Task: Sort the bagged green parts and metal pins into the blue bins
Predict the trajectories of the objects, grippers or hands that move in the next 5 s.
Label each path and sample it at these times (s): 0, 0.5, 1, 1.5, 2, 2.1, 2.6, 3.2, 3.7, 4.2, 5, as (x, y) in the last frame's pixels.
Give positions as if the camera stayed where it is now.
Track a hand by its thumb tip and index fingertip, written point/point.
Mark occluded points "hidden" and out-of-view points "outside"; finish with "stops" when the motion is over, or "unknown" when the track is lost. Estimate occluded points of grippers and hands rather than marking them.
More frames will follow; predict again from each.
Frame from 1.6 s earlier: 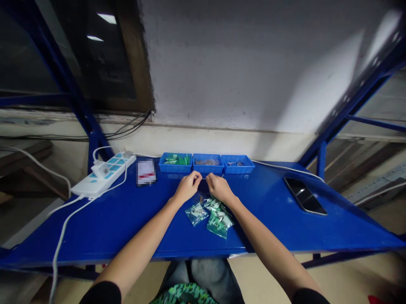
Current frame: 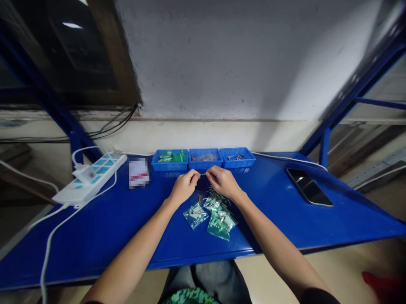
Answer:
small bag of copper-colored parts: (200, 197) (200, 188) (198, 184) (203, 177) (202, 170) (202, 174) (212, 164) hidden hidden hidden hidden
metal pin: (203, 174) (219, 163) hidden hidden hidden hidden hidden hidden hidden hidden hidden
left hand: (198, 174)/(200, 178) (197, 185)/(198, 184) (194, 182)/(196, 182) (199, 177)/(204, 178) (197, 171)/(202, 175) (197, 170)/(200, 174) (206, 182)/(210, 176) (205, 192)/(204, 192) (197, 178)/(199, 176) (202, 180)/(203, 179) (201, 177)/(202, 175)
right hand: (207, 174)/(206, 176) (219, 165)/(218, 163) (204, 177)/(202, 176) (207, 170)/(206, 176) (209, 172)/(205, 173) (208, 176)/(202, 178) (216, 160)/(216, 165) (210, 170)/(209, 169) (204, 180)/(202, 182) (207, 174)/(208, 182) (209, 174)/(209, 181)

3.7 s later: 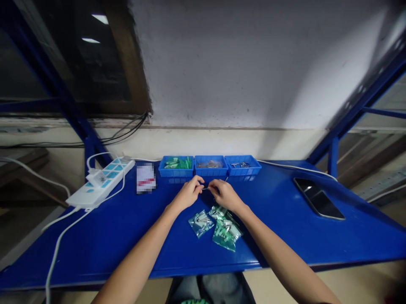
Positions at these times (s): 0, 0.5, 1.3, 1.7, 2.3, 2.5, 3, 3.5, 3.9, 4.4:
small bag of green parts: (218, 213) (218, 213) (218, 213) (218, 213) (215, 192) (215, 179) (213, 180) (216, 176) (205, 166) hidden
small bag of green parts: (201, 223) (201, 223) (201, 223) (201, 223) (201, 223) (201, 223) (201, 223) (201, 223) (202, 223) (199, 197)
left hand: (202, 185)/(205, 183) (208, 187)/(209, 186) (207, 184)/(208, 182) (204, 181)/(204, 189) (210, 189)/(211, 192) (206, 185)/(209, 187) (205, 178)/(210, 184) (211, 189)/(218, 185) (201, 226)/(208, 192) (200, 196)/(202, 189)
right hand: (210, 188)/(208, 190) (213, 181)/(214, 190) (215, 181)/(215, 189) (215, 184)/(215, 190) (232, 168)/(229, 178) (219, 174)/(216, 184) (221, 181)/(218, 179) (220, 177)/(218, 188) (210, 165)/(206, 163) (194, 161)/(195, 160)

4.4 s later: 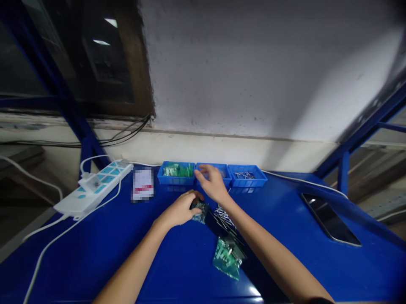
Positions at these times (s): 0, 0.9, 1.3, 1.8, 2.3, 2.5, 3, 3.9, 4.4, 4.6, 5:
small bag of green parts: (200, 211) (209, 193) (212, 200) (208, 192) (205, 191) (207, 192) (208, 189) (173, 169) hidden hidden hidden
metal pin: hidden hidden hidden hidden hidden hidden hidden (211, 214) (213, 214) (210, 205) (215, 206)
left hand: (200, 209)/(203, 201) (201, 190)/(201, 194) (205, 194)/(201, 189) (201, 193)/(204, 191) (195, 182)/(206, 192) (205, 193)/(205, 191) (209, 194)/(211, 196) (173, 172)/(174, 164) (209, 210)/(208, 215) (205, 205)/(207, 211) (211, 206)/(211, 210)
right hand: (196, 171)/(197, 169) (215, 202)/(210, 201) (222, 198)/(213, 202) (218, 190)/(211, 199) (216, 198)/(208, 192) (216, 198)/(207, 192) (218, 194)/(212, 190) (232, 186)/(227, 181) (228, 196)/(223, 194) (216, 211)/(211, 204) (219, 205)/(218, 210)

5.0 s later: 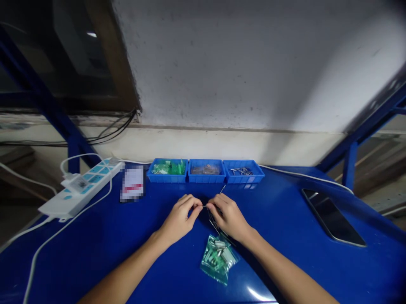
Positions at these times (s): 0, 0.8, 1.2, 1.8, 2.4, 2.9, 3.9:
metal pin: hidden hidden hidden hidden (208, 207) (207, 198) hidden
left hand: (201, 206)/(201, 210) (203, 212)/(208, 211) (198, 207)/(199, 209) (201, 201)/(201, 211) (203, 203)/(205, 206) (202, 201)/(204, 200) (207, 206)/(208, 207)
right hand: (209, 205)/(208, 209) (237, 179)/(241, 171) (207, 208)/(206, 198) (211, 206)/(208, 206) (227, 185)/(227, 180) (213, 199)/(212, 204) (223, 189)/(221, 187)

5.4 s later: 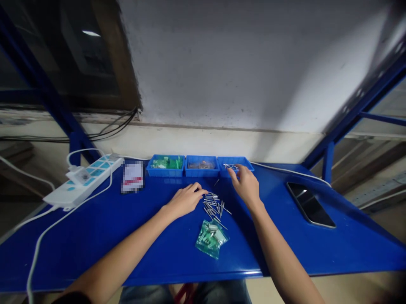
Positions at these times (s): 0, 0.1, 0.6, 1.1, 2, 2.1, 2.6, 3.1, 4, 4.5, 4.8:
metal pin: hidden hidden (199, 196) (198, 196) (211, 183) (210, 183) hidden hidden hidden hidden hidden
left hand: (203, 197)/(208, 193) (201, 198)/(204, 197) (195, 193)/(196, 196) (195, 192)/(196, 199) (206, 182)/(207, 184) (205, 180)/(207, 184) (203, 198)/(204, 200) (199, 188)/(200, 193) (197, 186)/(198, 193) (204, 200)/(207, 201) (201, 193)/(203, 196)
right hand: (230, 171)/(234, 167) (228, 175)/(231, 172) (202, 198)/(203, 198) (202, 196)/(203, 197) (216, 182)/(215, 190) (214, 185)/(213, 188) (226, 172)/(228, 168) (203, 192)/(204, 194) (205, 187)/(204, 185) (236, 167)/(241, 162) (210, 185)/(211, 183)

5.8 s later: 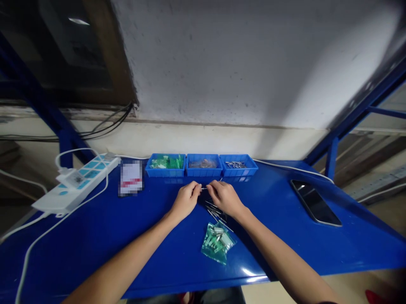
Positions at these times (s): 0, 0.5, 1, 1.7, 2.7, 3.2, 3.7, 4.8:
left hand: (200, 185)/(201, 193) (201, 186)/(202, 191) (198, 186)/(194, 197) (200, 186)/(203, 191) (208, 197)/(209, 200) (201, 186)/(201, 185) (198, 185)/(200, 183) (201, 186)/(201, 193)
right hand: (208, 187)/(209, 191) (209, 187)/(210, 193) (206, 191)/(206, 193) (212, 184)/(213, 188) (213, 184)/(213, 182) (212, 188)/(211, 190) (207, 190)/(205, 187) (209, 188)/(207, 188)

